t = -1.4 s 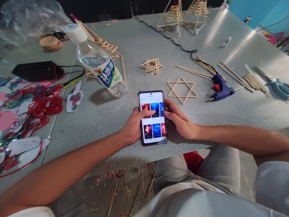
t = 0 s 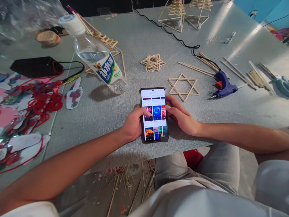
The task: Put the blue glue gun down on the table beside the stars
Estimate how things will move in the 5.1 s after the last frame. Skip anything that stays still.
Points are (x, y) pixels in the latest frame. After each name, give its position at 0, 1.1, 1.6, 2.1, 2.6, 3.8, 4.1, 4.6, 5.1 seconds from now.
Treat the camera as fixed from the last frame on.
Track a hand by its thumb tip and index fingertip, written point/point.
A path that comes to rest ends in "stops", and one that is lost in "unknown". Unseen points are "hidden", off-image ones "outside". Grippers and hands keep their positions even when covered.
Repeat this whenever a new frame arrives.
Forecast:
left hand: (154, 112)/(158, 105) (153, 107)/(158, 104) (155, 107)/(159, 104) (148, 100)/(158, 102) (147, 99)/(157, 103) (146, 99)/(157, 103) (145, 99)/(157, 103) (146, 99)/(158, 101) (146, 100)/(157, 99)

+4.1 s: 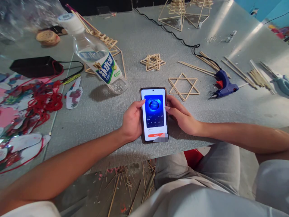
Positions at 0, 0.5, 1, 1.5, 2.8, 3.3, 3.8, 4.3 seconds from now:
right hand: (163, 107)/(157, 98) (163, 107)/(157, 98) (162, 108)/(157, 98) (155, 136)/(160, 87) (162, 113)/(157, 91) stops

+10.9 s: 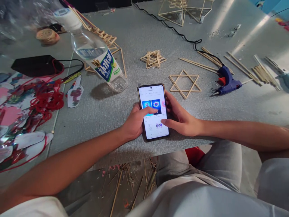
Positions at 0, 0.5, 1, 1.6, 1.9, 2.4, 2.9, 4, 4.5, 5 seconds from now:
left hand: (159, 110)/(158, 104) (158, 110)/(158, 102) (155, 107)/(156, 103) (167, 115)/(163, 105) (151, 108)/(156, 104) (155, 110)/(155, 103) (157, 104)/(159, 102) (161, 115)/(158, 104) (145, 96)/(155, 99) (143, 94)/(155, 97)

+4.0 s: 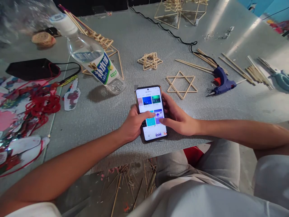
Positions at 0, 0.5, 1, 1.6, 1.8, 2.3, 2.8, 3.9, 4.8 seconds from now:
left hand: (158, 116)/(155, 106) (142, 97)/(152, 100) (140, 96)/(152, 99) (149, 111)/(153, 105) (150, 113)/(154, 104) (143, 102)/(153, 100) (145, 107)/(155, 98) (145, 96)/(158, 98) (148, 98)/(159, 101)
right hand: (157, 121)/(154, 90) (158, 120)/(151, 90) (157, 119)/(153, 89) (159, 104)/(157, 98) (160, 105)/(156, 98) (160, 111)/(151, 96) (158, 100)/(158, 101) (159, 101)/(155, 100) (161, 106)/(156, 99)

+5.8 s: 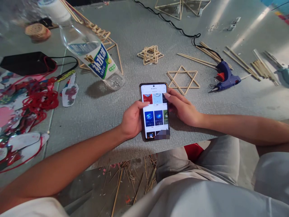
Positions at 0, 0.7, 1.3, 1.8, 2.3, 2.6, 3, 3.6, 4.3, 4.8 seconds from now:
left hand: (151, 102)/(158, 98) (142, 88)/(158, 93) (138, 89)/(156, 92) (145, 106)/(150, 102) (143, 107)/(149, 100) (140, 103)/(147, 99) (140, 102)/(149, 97) (140, 102)/(148, 96) (141, 104)/(148, 98) (144, 101)/(150, 97)
right hand: (162, 92)/(161, 98) (158, 103)/(155, 96) (156, 136)/(162, 80) (159, 114)/(158, 79) (159, 122)/(161, 79) (157, 124)/(160, 80) (159, 125)/(156, 83) (162, 123)/(155, 84) (159, 119)/(157, 81) (159, 115)/(156, 82)

